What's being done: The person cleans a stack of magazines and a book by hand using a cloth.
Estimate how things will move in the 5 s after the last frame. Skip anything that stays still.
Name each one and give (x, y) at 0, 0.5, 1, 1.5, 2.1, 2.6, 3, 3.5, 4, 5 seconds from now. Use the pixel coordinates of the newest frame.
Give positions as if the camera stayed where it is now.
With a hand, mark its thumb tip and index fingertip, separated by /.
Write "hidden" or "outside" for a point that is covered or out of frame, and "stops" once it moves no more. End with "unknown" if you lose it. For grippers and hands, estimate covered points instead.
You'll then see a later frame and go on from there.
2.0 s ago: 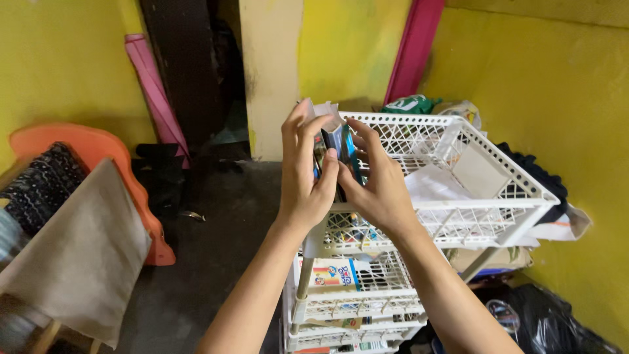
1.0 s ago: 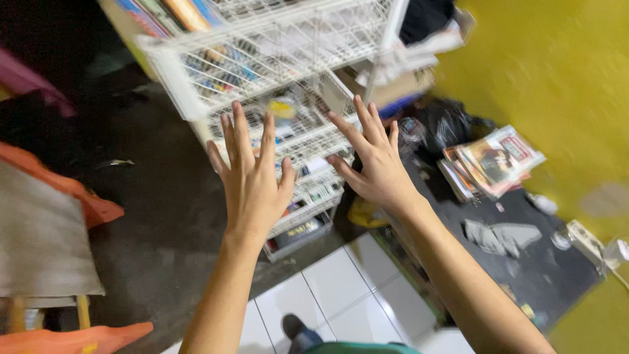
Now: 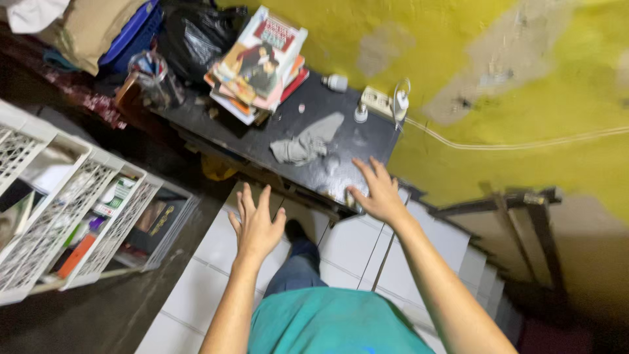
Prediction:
paperback book titled Evaluasi Kinerja SDM: (263, 58) (263, 58) (252, 42) (287, 80) (303, 143) (306, 144) (318, 150) (350, 155) (338, 147) (239, 134)
gray cleaning cloth: (308, 141) (308, 141) (309, 135) (330, 101) (312, 154) (307, 136) (326, 137) (349, 139) (352, 137) (296, 114)
left hand: (282, 213)/(266, 187) (288, 146)/(274, 139) (282, 107)/(260, 72) (305, 140)/(306, 126) (301, 197)/(310, 180) (320, 198)/(318, 178) (311, 172)/(299, 167) (339, 182)/(331, 176) (307, 174)/(311, 163) (237, 151)/(239, 144)
right hand: (349, 189)/(355, 161) (317, 162)/(317, 134) (320, 148)/(323, 137) (345, 115)/(350, 103) (319, 178)/(315, 150) (311, 159)/(298, 149) (322, 157)/(315, 142) (343, 160)/(335, 153) (346, 149)/(338, 139) (311, 119)/(292, 112)

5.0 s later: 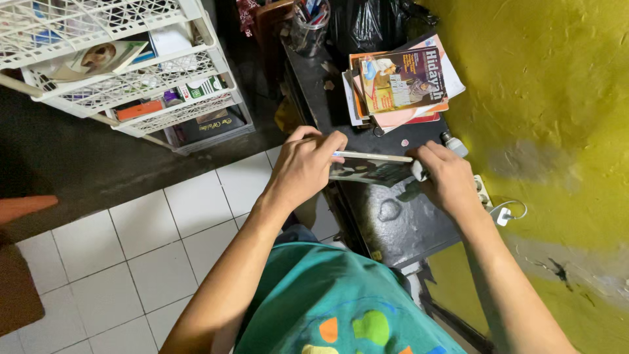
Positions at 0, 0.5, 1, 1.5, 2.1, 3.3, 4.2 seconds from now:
paperback book titled Evaluasi Kinerja SDM: (366, 167) (367, 177) (388, 198) (398, 202) (380, 195) (378, 194) (363, 212)
gray cleaning cloth: (419, 171) (412, 183) (430, 203) (428, 187) (394, 193) (376, 190) (406, 234)
left hand: (329, 151)/(339, 149) (332, 158)/(341, 154) (356, 175)/(365, 172) (367, 185)/(382, 181) (364, 182)/(374, 178) (353, 180)/(359, 175) (337, 185)/(343, 180)
right hand: (418, 177)/(409, 157) (405, 186)/(404, 168) (420, 193)/(421, 189) (430, 169)/(441, 169) (389, 202)/(390, 172) (369, 198)/(378, 188) (392, 235)/(402, 228)

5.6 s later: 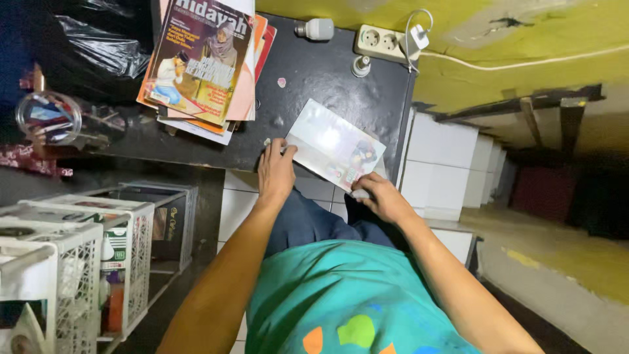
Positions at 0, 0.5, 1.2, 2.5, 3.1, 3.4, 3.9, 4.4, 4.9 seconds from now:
paperback book titled Evaluasi Kinerja SDM: (334, 146) (340, 133) stops
gray cleaning cloth: (360, 194) (366, 163) (326, 120) (366, 106) (330, 107) (357, 127) (364, 129) (360, 125) (354, 124)
left hand: (289, 158)/(295, 148) (295, 141)/(300, 134) (305, 136)/(305, 107) (303, 131)/(303, 104) (303, 132)/(299, 103) (296, 127)/(294, 98) stops
right hand: (359, 201)/(356, 189) (385, 146)/(383, 143) (313, 134)/(326, 105) (349, 112)/(369, 91) (316, 112)/(335, 88) (341, 133)/(362, 114) (350, 132)/(374, 116) (341, 132)/(362, 112) (337, 129)/(357, 110)

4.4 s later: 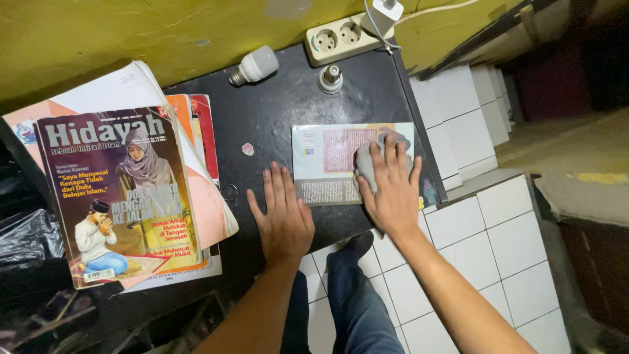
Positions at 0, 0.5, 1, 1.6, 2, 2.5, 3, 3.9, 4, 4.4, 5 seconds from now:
paperback book titled Evaluasi Kinerja SDM: (354, 163) (354, 163) (354, 163) (354, 163) (354, 163) (354, 163) (354, 163) (354, 163) (354, 163) (358, 164) (363, 177)
gray cleaning cloth: (378, 160) (371, 163) (333, 158) (381, 148) (341, 168) (338, 174) (309, 167) (319, 176) (319, 181) (307, 170) (298, 178)
left hand: (300, 201)/(281, 168) (299, 200)/(280, 167) (300, 201)/(280, 168) (301, 202)/(278, 169) (309, 210)/(279, 172) (306, 206)/(283, 173) (303, 209)/(281, 174) stops
right hand: (359, 178)/(375, 143) (352, 178)/(367, 144) (321, 174)/(328, 137) (363, 157)/(381, 124) (329, 183)/(337, 146) (326, 192)/(336, 153) (299, 184)/(304, 144) (312, 190)/(311, 164) (316, 194)/(317, 169) (305, 182)/(303, 150) (301, 191)/(291, 160)

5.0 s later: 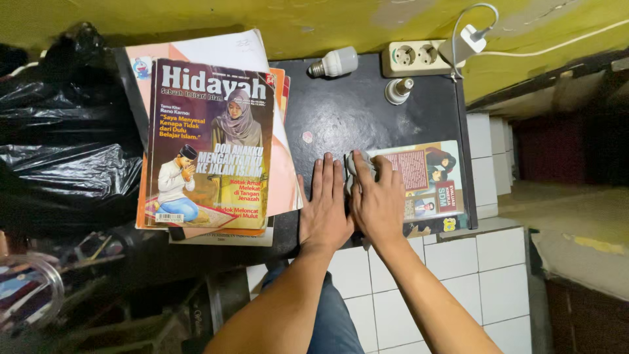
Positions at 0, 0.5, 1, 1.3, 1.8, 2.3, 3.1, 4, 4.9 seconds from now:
paperback book titled Evaluasi Kinerja SDM: (405, 184) (403, 184) (403, 184) (403, 184) (403, 184) (403, 184) (441, 184) (417, 187) (417, 187)
gray cleaning cloth: (358, 169) (373, 203) (433, 182) (404, 188) (449, 187) (439, 180) (520, 172) (444, 152) (437, 188)
left hand: (350, 203)/(333, 162) (344, 192)/(334, 160) (344, 193)/(332, 160) (347, 194)/(334, 161) (370, 211)/(346, 165) (364, 198)/(353, 165) (362, 198)/(349, 166) (356, 200)/(349, 167) (355, 202)/(350, 171)
right hand: (357, 182)/(357, 151) (356, 214)/(363, 183) (409, 182)/(423, 156) (384, 187)/(388, 160) (417, 203)/(421, 173) (427, 237)/(402, 181) (496, 172)/(503, 151) (390, 176)/(384, 142) (384, 210)/(372, 187)

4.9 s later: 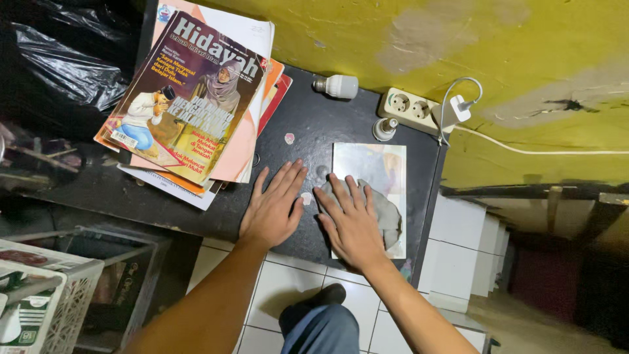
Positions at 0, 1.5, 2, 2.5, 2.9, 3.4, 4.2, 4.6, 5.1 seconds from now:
paperback book titled Evaluasi Kinerja SDM: (369, 200) (369, 200) (369, 200) (369, 200) (369, 200) (369, 200) (353, 194) stops
gray cleaning cloth: (375, 213) (388, 167) (368, 202) (365, 254) (351, 240) (352, 175) (387, 163) (408, 204) (379, 217)
left hand: (299, 201)/(303, 169) (308, 201)/(301, 167) (310, 205)/(302, 168) (311, 206)/(304, 169) (310, 208)/(303, 170) (301, 203)/(302, 171) (314, 206)/(305, 165) (314, 211)/(303, 165) (315, 211)/(307, 166)
right hand: (321, 217)/(318, 190) (349, 146)/(359, 120) (338, 215)/(339, 184) (332, 267)/(332, 238) (313, 246)/(318, 215) (311, 182)/(312, 152) (340, 169)/(341, 138) (370, 203)/(385, 176) (349, 211)/(394, 189)

